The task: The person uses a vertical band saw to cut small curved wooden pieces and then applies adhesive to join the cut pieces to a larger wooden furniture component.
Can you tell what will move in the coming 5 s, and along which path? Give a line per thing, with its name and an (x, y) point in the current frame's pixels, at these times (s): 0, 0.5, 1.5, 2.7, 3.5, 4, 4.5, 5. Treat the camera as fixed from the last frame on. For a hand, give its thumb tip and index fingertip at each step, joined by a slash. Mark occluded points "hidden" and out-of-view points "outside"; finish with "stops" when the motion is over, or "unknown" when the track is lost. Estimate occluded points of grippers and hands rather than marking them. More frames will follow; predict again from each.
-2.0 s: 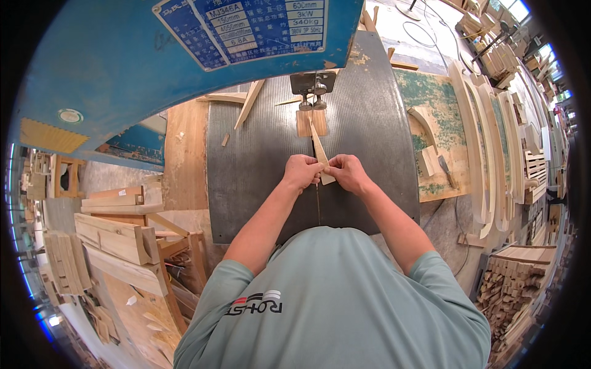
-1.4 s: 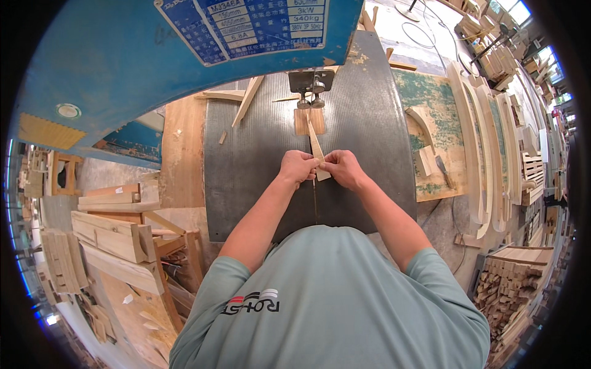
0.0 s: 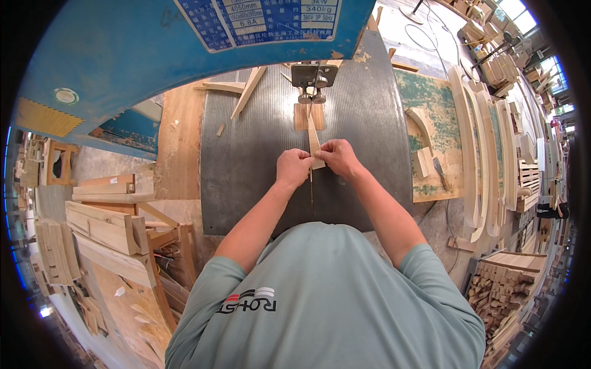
small tapered curved wooden piece: (314, 142) (313, 137) (314, 134) (315, 128) (315, 126) (315, 125) stops
left hand: (312, 159)/(310, 159) (311, 154)/(308, 157) (313, 150)/(308, 154) (312, 144)/(309, 147) (313, 140)/(308, 147) (312, 140)/(308, 145) (305, 144)/(302, 149) (259, 175)/(257, 179)
right hand: (317, 153)/(321, 155) (315, 148)/(319, 150) (317, 144)/(318, 142) (319, 138)/(320, 136) (317, 133)/(321, 136) (316, 132)/(320, 135) (315, 129)/(321, 131) (315, 126)/(320, 129)

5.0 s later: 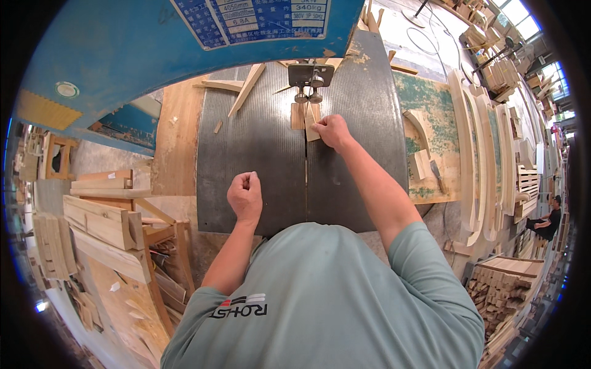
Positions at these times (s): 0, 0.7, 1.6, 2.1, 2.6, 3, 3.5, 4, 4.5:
small tapered curved wooden piece: (311, 122) (311, 119) (335, 132) (272, 229) (205, 321) (180, 346) (145, 333) (151, 333) (150, 332)
left hand: (254, 173)/(253, 177) (250, 191)/(249, 193) (254, 191)/(252, 192) (260, 225)/(265, 221) (204, 327)/(197, 321) (181, 358)/(180, 355) (183, 367)/(184, 364) (169, 362)/(171, 361) (151, 343)/(149, 338)
right hand: (311, 126)/(317, 129) (311, 122)/(317, 126) (337, 141)/(338, 148) (290, 245)/(293, 242) (220, 315)/(209, 300) (174, 335)/(172, 330) (135, 326)/(138, 326) (141, 325)/(143, 325) (139, 324)/(141, 324)

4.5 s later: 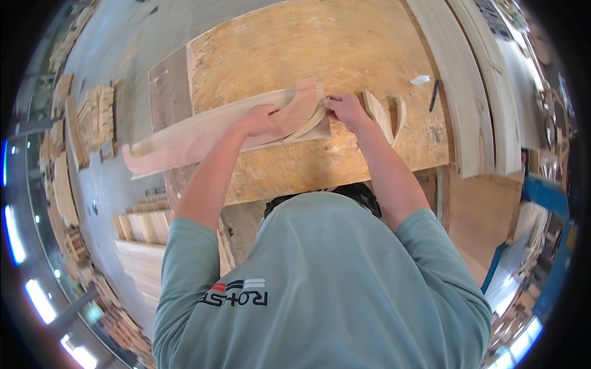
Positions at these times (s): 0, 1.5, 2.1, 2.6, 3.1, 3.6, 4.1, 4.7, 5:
small tapered curved wooden piece: (309, 125) (302, 125) (301, 130) (304, 125) (301, 123) (297, 122) stops
left hand: (283, 129)/(276, 112) (223, 161)/(228, 117) (193, 164)/(192, 138) (193, 164)/(191, 138) stops
right hand: (323, 101)/(322, 104) (318, 118)/(313, 112) (318, 124)/(309, 116) (320, 118)/(312, 111) (317, 113)/(308, 109) (312, 112)/(308, 108) (309, 112)/(305, 109) stops

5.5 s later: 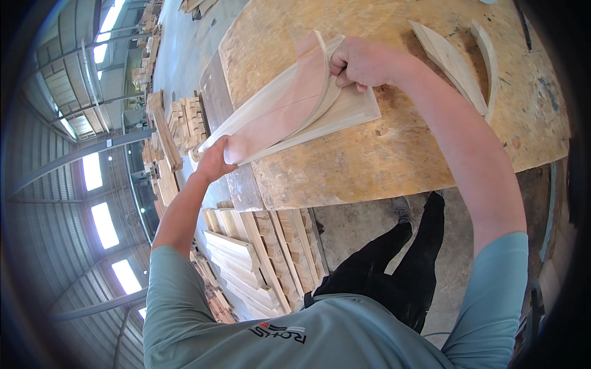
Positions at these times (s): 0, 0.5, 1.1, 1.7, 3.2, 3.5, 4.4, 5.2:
small tapered curved wooden piece: (326, 101) (326, 100) (325, 101) (322, 100) (335, 104) stops
right hand: (341, 83)/(336, 81) (343, 84)/(334, 80) (342, 83)/(333, 82) (339, 80)/(326, 76) (348, 83)/(345, 83) stops

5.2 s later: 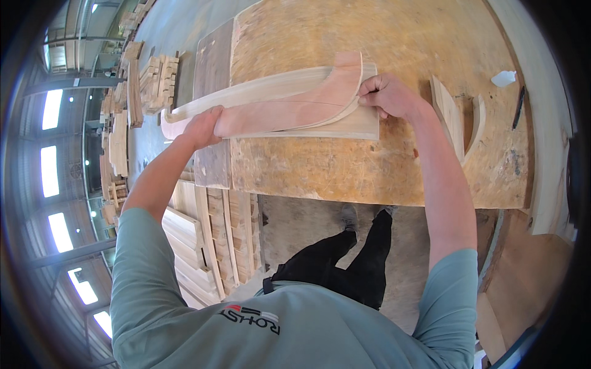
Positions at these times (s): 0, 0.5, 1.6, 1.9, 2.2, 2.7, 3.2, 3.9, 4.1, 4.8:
small tapered curved wooden piece: (343, 113) (336, 110) (332, 109) (334, 107) (336, 107) (337, 114) (404, 172) (460, 348) outside outside
long pinkish curved wooden template: (264, 117) (257, 111) (242, 104) (243, 101) (246, 103) (258, 115) (267, 113) (253, 136) (253, 136) hidden
left hand: (219, 138)/(222, 108) (214, 139)/(216, 109) (210, 139)/(212, 108) (210, 137)/(213, 107) (212, 138)/(214, 107) (217, 139)/(219, 110) (222, 135)/(225, 105) (449, 357)/(455, 350) outside outside
right hand: (362, 101)/(359, 100) (357, 99)/(352, 95) (351, 98)/(344, 92) (352, 97)/(344, 91) (355, 98)/(348, 93) (352, 108)/(351, 102) (431, 196)/(431, 194) (435, 358)/(430, 356) outside outside

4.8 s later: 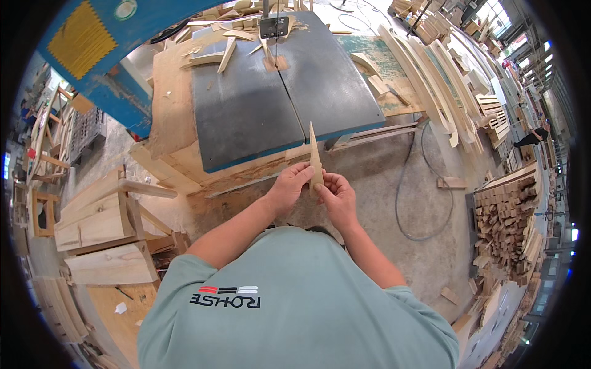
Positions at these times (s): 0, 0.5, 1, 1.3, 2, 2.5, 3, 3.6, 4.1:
small tapered curved wooden piece: (315, 159) (315, 102) (298, 87) (290, 84) (286, 85) stops
left hand: (310, 168)/(321, 169) (316, 113)/(319, 117) (299, 95)/(302, 100) (292, 91)/(295, 97) (289, 93)/(293, 99) stops
right hand: (317, 184)/(321, 175) (322, 116)/(322, 112) (304, 96)/(301, 90) (296, 92)/(293, 86) (293, 93)/(289, 87) stops

